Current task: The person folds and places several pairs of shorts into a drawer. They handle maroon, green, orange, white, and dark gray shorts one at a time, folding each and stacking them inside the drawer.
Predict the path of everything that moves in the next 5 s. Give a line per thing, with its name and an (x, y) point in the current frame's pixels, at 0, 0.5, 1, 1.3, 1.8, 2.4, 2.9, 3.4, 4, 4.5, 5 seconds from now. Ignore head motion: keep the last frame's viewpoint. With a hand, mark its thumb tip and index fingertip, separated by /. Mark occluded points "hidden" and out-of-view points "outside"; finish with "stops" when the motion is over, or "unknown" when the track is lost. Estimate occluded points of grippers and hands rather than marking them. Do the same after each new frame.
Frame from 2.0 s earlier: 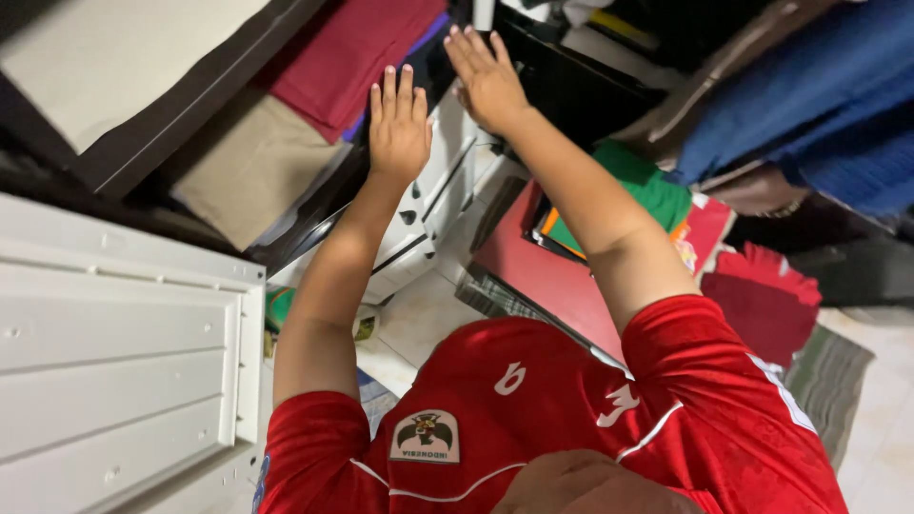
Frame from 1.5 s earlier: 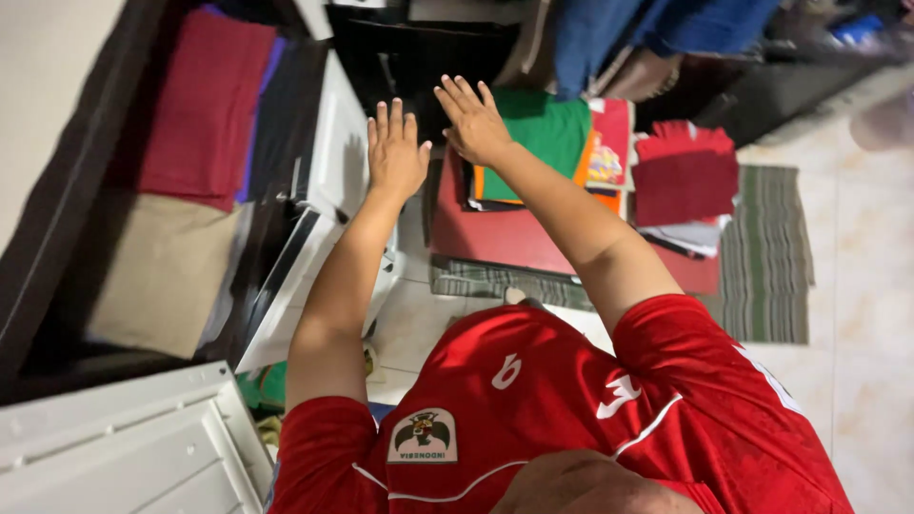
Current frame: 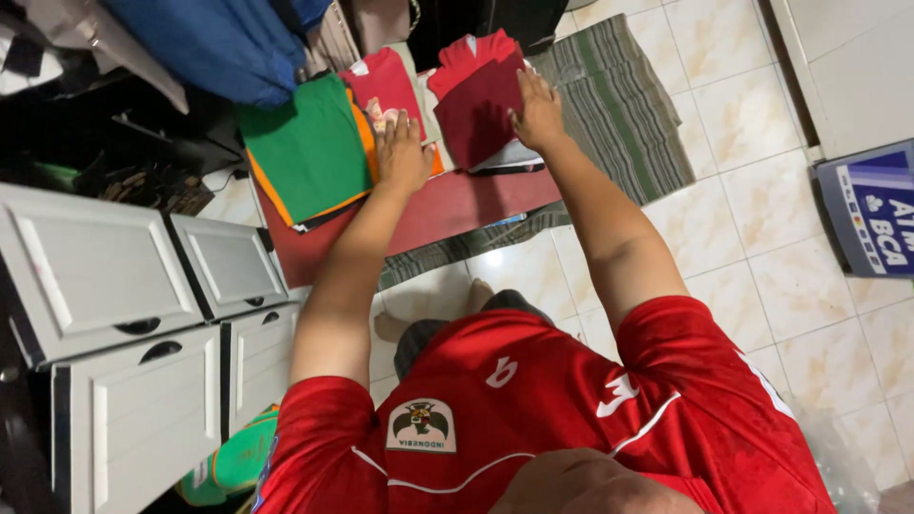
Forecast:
maroon folded shorts: (480, 113) (482, 98) (483, 94) (486, 100) (483, 110) (486, 113) (494, 113) (504, 91) (483, 94) (456, 87) (400, 99)
left hand: (434, 147)/(414, 117) (469, 136)/(454, 114) (469, 130)/(444, 122) (473, 130)/(453, 130) (457, 134)/(441, 139) (475, 115)/(455, 119) (484, 118)/(464, 122) (480, 99)/(473, 88) (461, 107)/(445, 90) (435, 104)/(418, 82) (379, 119)/(360, 96)
right hand: (509, 111)/(519, 69) (512, 109)/(521, 84) (510, 103)/(526, 78) (510, 108)/(533, 81) (512, 104)/(539, 94) (520, 113)/(529, 100) (525, 111)/(524, 100) (525, 87)/(531, 78) (510, 91)/(520, 70) (482, 88)/(491, 64) (422, 97)/(426, 74)

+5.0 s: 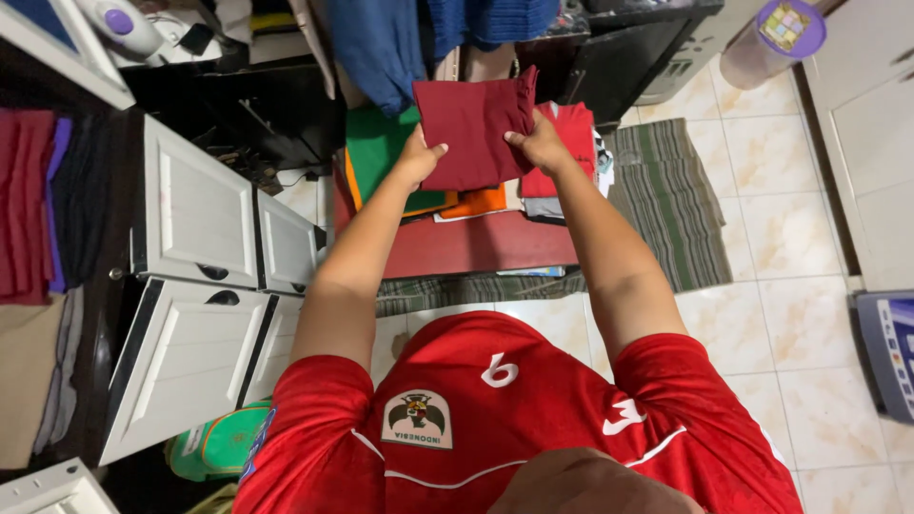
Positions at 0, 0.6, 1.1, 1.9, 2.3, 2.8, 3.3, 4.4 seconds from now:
maroon folded shorts: (474, 133) (367, 148) (287, 170) (240, 169) (235, 170) (224, 176) (192, 175) (73, 180)
left hand: (453, 144)/(441, 122) (344, 162)/(333, 140) (267, 187)/(251, 165) (225, 193)/(200, 175) (225, 195)/(201, 180) (215, 201)/(185, 188) (179, 210)/(150, 193) (58, 228)/outside
right hand: (498, 132)/(506, 114) (396, 147)/(403, 129) (308, 166)/(313, 145) (259, 156)/(262, 139) (251, 156)/(253, 139) (245, 160)/(242, 141) (218, 153)/(207, 131) (78, 142)/(36, 113)

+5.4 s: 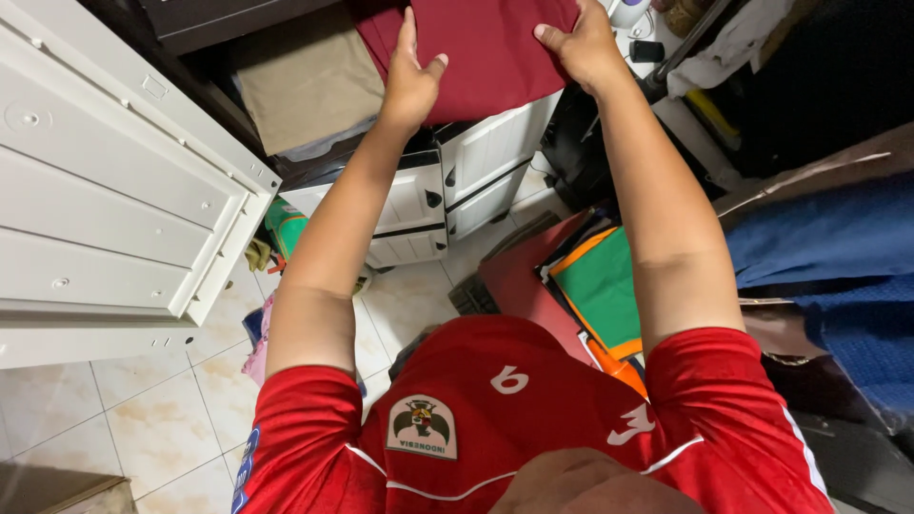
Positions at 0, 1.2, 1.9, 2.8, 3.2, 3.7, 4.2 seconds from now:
maroon folded shorts: (490, 46) (451, 24) outside (449, 1) (451, 9) (461, 0) (460, 12)
left hand: (443, 55)/(407, 8) (393, 26)/(382, 16) (392, 1)/(383, 18) (392, 11)/(378, 18) outside/(380, 32) outside outside
right hand: (536, 27)/(538, 2) outside outside outside unknown

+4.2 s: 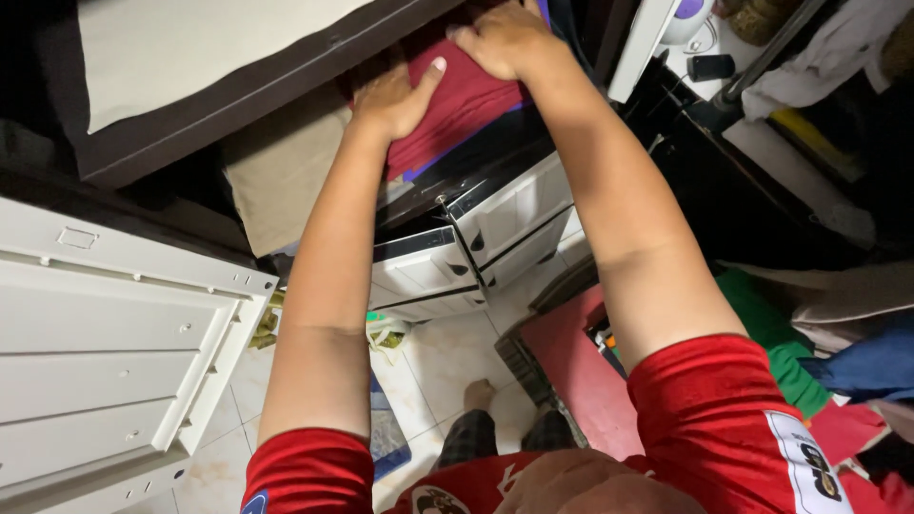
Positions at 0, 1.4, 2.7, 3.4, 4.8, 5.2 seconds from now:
maroon folded shorts: (450, 74) (435, 63) stops
green folded shorts: (764, 336) (764, 336) (764, 336) (764, 336) (764, 336) (731, 361)
left hand: (442, 59)/(409, 70) (452, 143)/(417, 96) (753, 370)/(788, 319) (809, 474)/(852, 433) (660, 352)/(656, 318) (657, 348)/(649, 315)
right hand: (447, 30)/(482, 48) (521, 94)/(546, 27) (755, 346)/(832, 323) outside (702, 411)/(749, 414) (716, 417)/(734, 427)

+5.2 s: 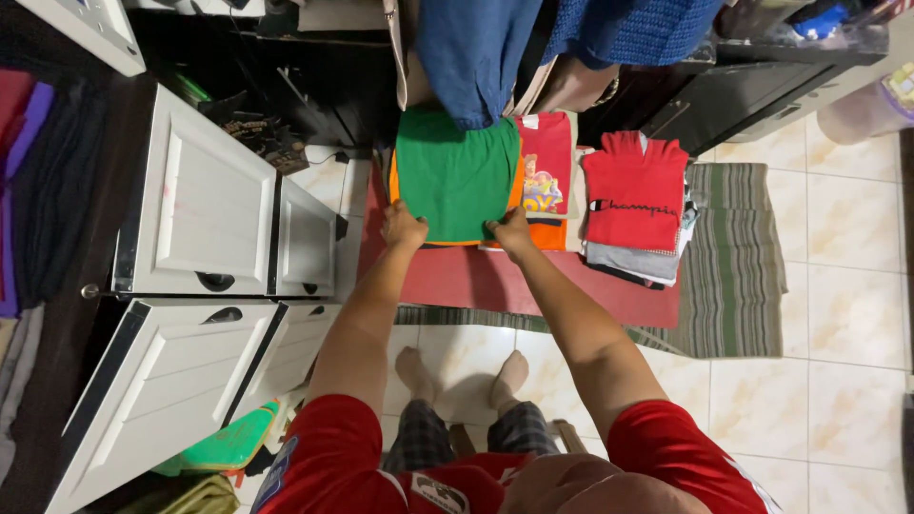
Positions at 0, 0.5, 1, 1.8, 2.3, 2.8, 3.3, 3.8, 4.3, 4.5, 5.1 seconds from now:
green folded shorts: (454, 178) (456, 175) (457, 181) (448, 184) (399, 204) (344, 191) (288, 156) (233, 148) (202, 178) (197, 195) (158, 206)
left hand: (423, 218)/(399, 203) (421, 208)/(408, 203) (422, 209)/(426, 201) (431, 211)/(422, 181) (381, 237)/(368, 197) (320, 232)/(300, 182) (261, 205)/(226, 150) (194, 209)/(162, 153) (166, 243)/(115, 189) (156, 254)/(93, 200) (104, 268)/(24, 211)
right hand: (489, 219)/(506, 212) (486, 214)/(503, 186) (479, 202)/(497, 191) (477, 201)/(481, 175) (430, 219)/(425, 187) (375, 208)/(368, 168) (325, 173)/(313, 132) (275, 169)/(254, 114) (233, 197)/(202, 147) (226, 204)/(191, 158) (186, 205)/(147, 164)

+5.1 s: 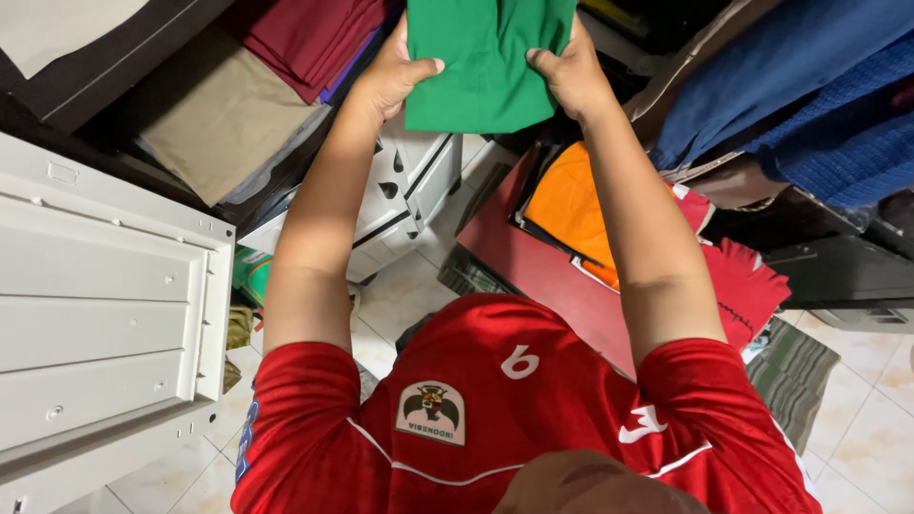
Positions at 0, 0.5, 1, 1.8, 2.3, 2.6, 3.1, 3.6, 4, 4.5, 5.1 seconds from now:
green folded shorts: (486, 50) (448, 38) (387, 38) (299, 81) (253, 106) (239, 107) (240, 117) (233, 118) (232, 128) stops
left hand: (442, 65)/(431, 3) (409, 68)/(388, 5) (356, 71)/(324, 10) (261, 104)/(210, 61) (205, 128)/(196, 107) (186, 127)/(174, 111) (189, 153)/(176, 138) (190, 156)/(160, 124) (191, 114)/(186, 108) (213, 139)/(170, 106) (199, 120)/(190, 110)
right hand: (530, 54)/(537, 15) (497, 44)/outside (435, 34)/outside (334, 52)/outside (271, 60)/(242, 23) (238, 62)/(210, 27) (254, 82)/(237, 67) (261, 69)/(247, 53) (200, 97)/(206, 99) (201, 88)/(200, 65) (210, 101)/(206, 81)

